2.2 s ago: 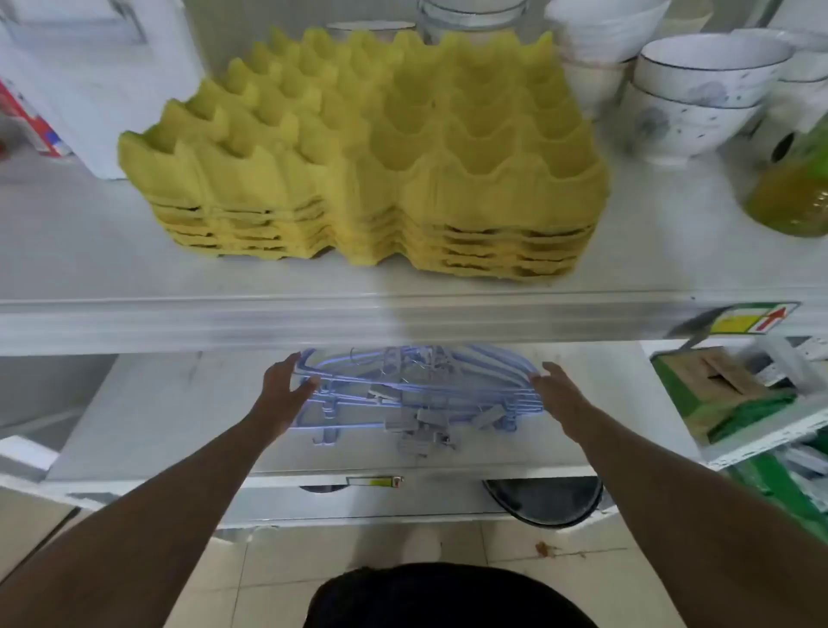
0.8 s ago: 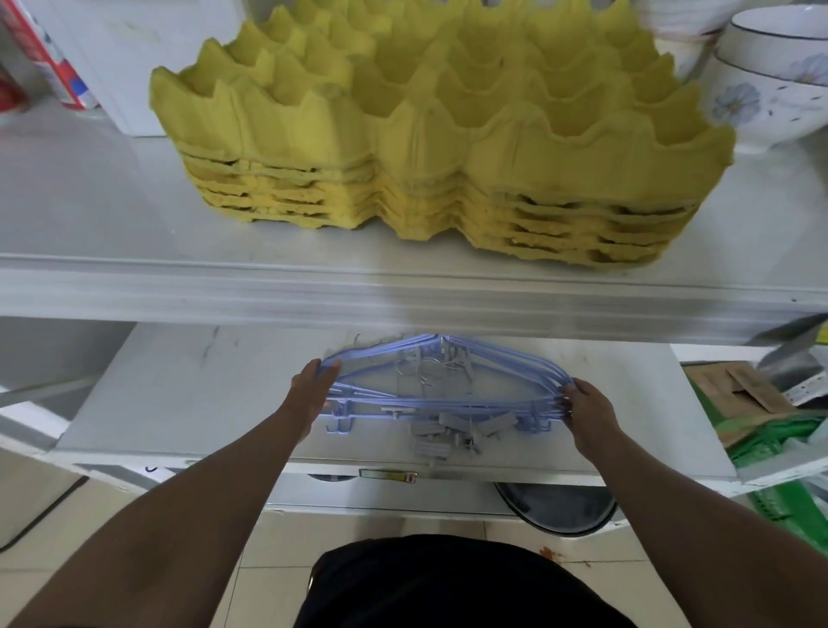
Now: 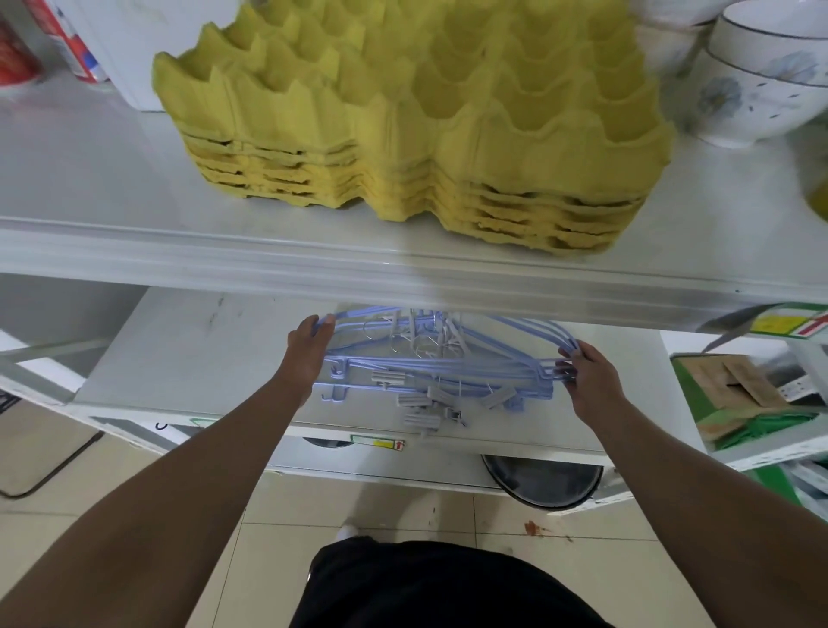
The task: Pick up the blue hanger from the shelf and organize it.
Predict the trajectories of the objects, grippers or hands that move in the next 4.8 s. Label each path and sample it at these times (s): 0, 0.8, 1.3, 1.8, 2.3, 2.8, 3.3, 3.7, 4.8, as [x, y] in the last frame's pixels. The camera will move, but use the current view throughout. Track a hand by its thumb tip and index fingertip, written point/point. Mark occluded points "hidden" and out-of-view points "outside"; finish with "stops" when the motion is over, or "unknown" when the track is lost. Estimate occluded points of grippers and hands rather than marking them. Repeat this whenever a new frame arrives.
bunch of blue hangers: [446, 342] [548, 358] [571, 393] [570, 394] [565, 394] [583, 394] [585, 392] [577, 394] [573, 391]
left hand: [334, 315]/[330, 322] [430, 324]/[423, 344] [487, 362]/[476, 372] [484, 367]/[485, 380] [458, 370]/[465, 379] [458, 369]/[466, 380] [461, 375]/[463, 386] [418, 374]/[412, 378] [442, 387]/[444, 407]
right hand: [574, 351]/[562, 342] [693, 396]/[682, 384] [695, 416]/[692, 413] [666, 409]/[671, 414] [666, 424]/[680, 421] [575, 419]/[577, 396] [583, 413]/[580, 398] [554, 393]/[549, 385] [465, 395]/[458, 388]

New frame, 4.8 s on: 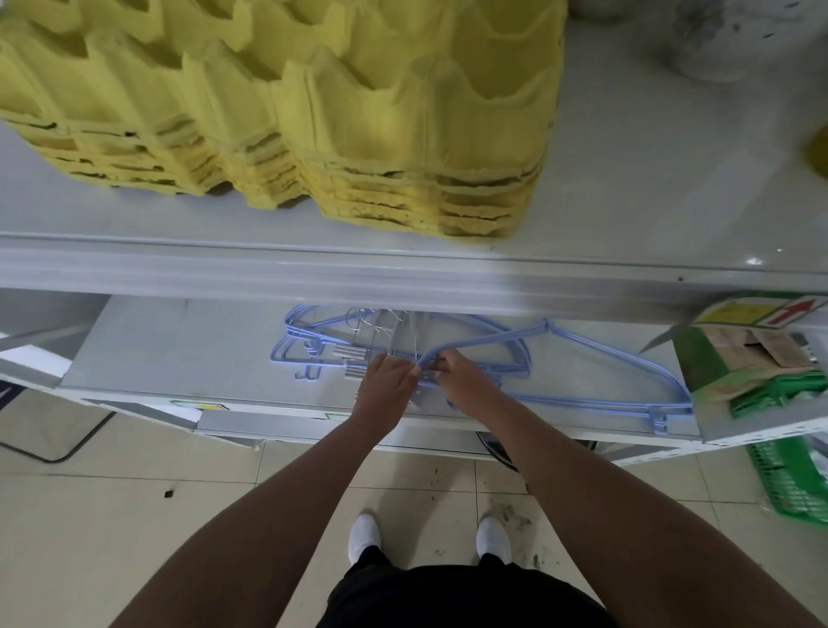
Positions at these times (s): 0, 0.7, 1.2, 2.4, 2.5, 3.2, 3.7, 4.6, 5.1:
bunch of metal clip hangers: [392, 351] [373, 350] [359, 347] [350, 352] [352, 353] [359, 349] [353, 344] [320, 337] [161, 335]
left hand: [411, 366]/[417, 386] [406, 375]/[406, 358] [349, 349]/[351, 336] [341, 343]/[351, 354] [340, 343]/[351, 348] [337, 336]/[352, 346] [341, 341]/[351, 340] [310, 331]/[323, 335] [162, 355]/[178, 355]
right hand: [436, 373]/[431, 366] [435, 399]/[434, 356] [424, 357]/[424, 338] [369, 350]/[381, 341] [366, 351]/[381, 342] [379, 353]/[383, 333] [379, 346]/[377, 322] [356, 342]/[358, 308] [201, 354]/[203, 323]

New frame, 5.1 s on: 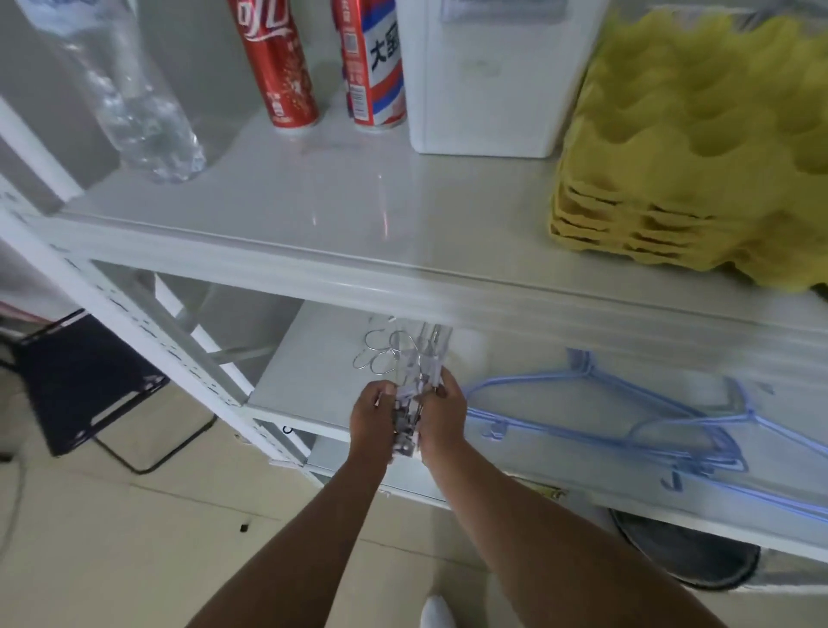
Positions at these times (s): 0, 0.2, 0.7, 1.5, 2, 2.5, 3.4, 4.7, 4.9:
bunch of blue hangers: [753, 460] [753, 460] [753, 460] [753, 460] [753, 460] [753, 460] [729, 458] [668, 446] [655, 445]
bunch of metal clip hangers: [413, 374] [381, 373] [361, 370] [368, 372] [365, 378] [369, 378] [373, 390] stops
left hand: [387, 392]/[399, 394] [357, 394]/[368, 397] [334, 381]/[341, 378] [347, 384]/[353, 380] [344, 387]/[331, 377] [388, 368]/[374, 352] [660, 427]/[639, 423] [580, 404]/[582, 429] [577, 415]/[589, 430]
right hand: [418, 396]/[418, 365] [392, 395]/[382, 374] [371, 392]/[366, 386] [382, 404]/[379, 385] [398, 407]/[403, 384] [501, 376]/[495, 363] outside outside outside

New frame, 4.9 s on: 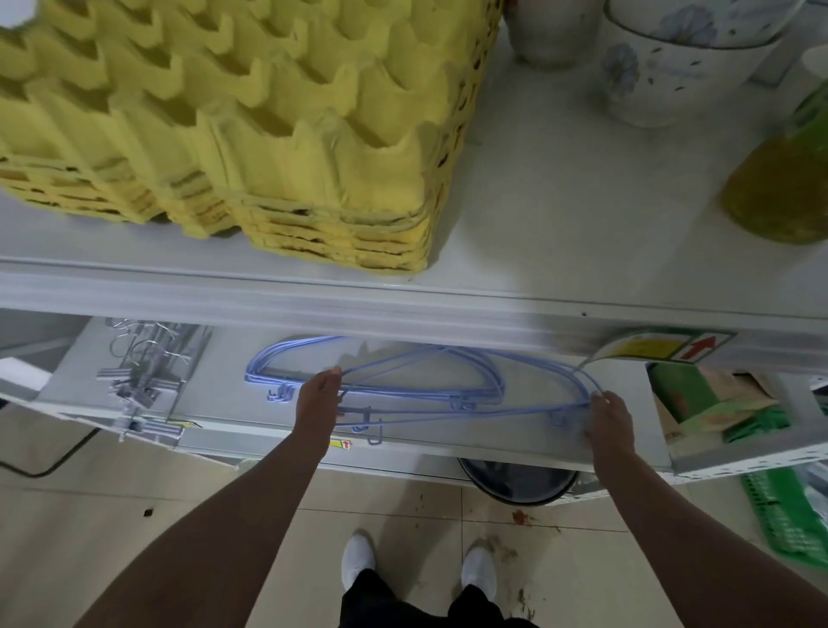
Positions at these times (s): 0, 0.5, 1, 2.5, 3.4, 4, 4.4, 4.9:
bunch of blue hangers: [459, 386] [455, 380] [438, 375] [401, 379] [408, 390] [410, 395] [414, 392] [419, 386]
bunch of blue hangers: [373, 366] [373, 366] [373, 366] [383, 375] [394, 392] [394, 399] [400, 397] [406, 392]
left hand: [338, 369]/[346, 382] [331, 379]/[341, 389] [291, 364]/[313, 372] [252, 367]/[273, 379] [258, 374]/[271, 384] [260, 373]/[276, 378] [263, 371]/[282, 382] [270, 368]/[293, 376]
right hand: [595, 399]/[589, 402] [582, 393]/[575, 405] [567, 381]/[561, 386] [493, 384]/[494, 391] [488, 377]/[504, 398] [508, 381]/[508, 409] [536, 391]/[517, 401] [556, 379]/[530, 382]

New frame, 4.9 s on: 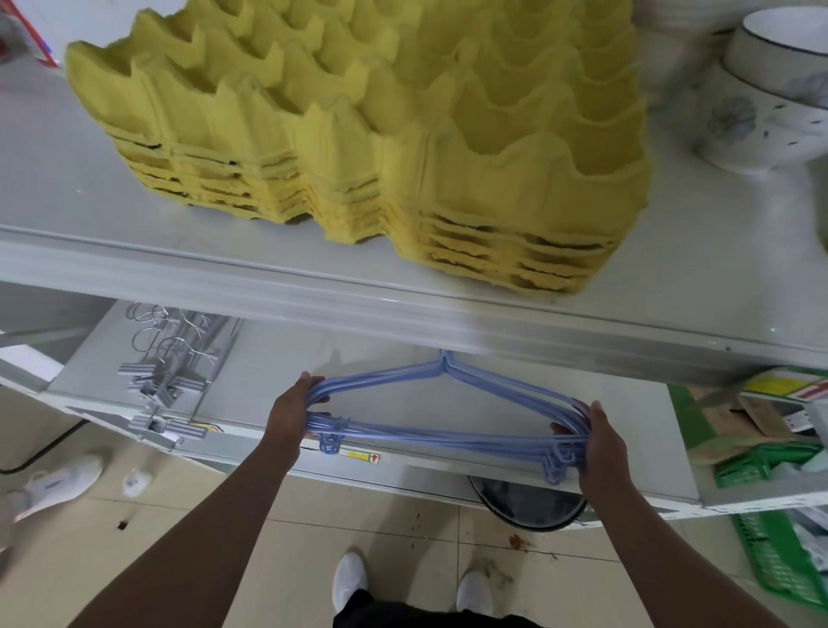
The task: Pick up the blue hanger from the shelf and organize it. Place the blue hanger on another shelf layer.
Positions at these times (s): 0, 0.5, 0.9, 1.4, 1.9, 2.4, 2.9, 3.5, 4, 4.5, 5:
bunch of blue hangers: [444, 403] [484, 392] [543, 410] [760, 611] outside outside outside outside outside outside outside
bunch of blue hangers: [442, 408] [485, 397] [543, 419] outside outside outside outside outside outside outside outside
left hand: [308, 375]/[329, 384] [323, 351]/[350, 365] [392, 326]/[405, 344] [587, 391]/[590, 415] outside outside outside outside outside outside outside
right hand: [595, 405]/[567, 406] [649, 396]/[626, 397] [763, 488]/[718, 485] outside outside outside outside outside outside outside outside

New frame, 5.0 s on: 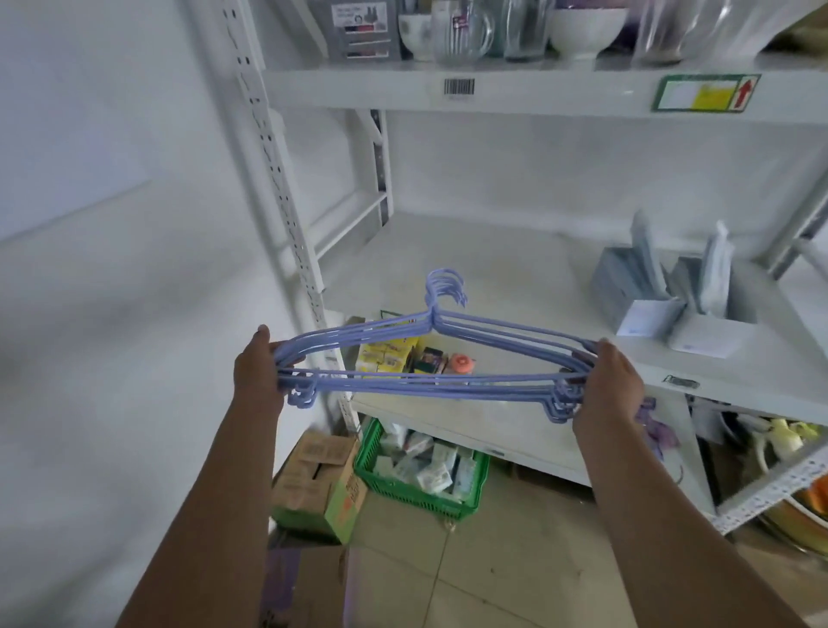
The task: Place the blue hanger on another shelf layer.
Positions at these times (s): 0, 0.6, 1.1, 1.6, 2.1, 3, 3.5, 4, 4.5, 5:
bunch of blue hangers: [432, 354] [424, 286] [428, 269] [416, 267] [411, 271] [416, 262] [421, 258] stops
bunch of blue hangers: [432, 359] [425, 291] [428, 274] [417, 271] [411, 276] [417, 266] [422, 261] stops
left hand: [265, 327]/[293, 349] [303, 267]/[321, 277] [326, 262]/[342, 266] [330, 269]/[341, 273] [328, 274]/[337, 280] [348, 282]/[342, 280] [366, 313]/[362, 295] [377, 289]/[375, 273] [305, 308]/[305, 294] [185, 408]/[181, 400]
right hand: [600, 349]/[579, 344] [543, 276]/[530, 275] [527, 248]/[513, 252] [501, 240]/[491, 249] [491, 240]/[485, 256] [454, 257]/[450, 257] [420, 260]/[428, 273] [430, 249]/[434, 259] [397, 231]/[397, 239] [254, 303]/[268, 310]

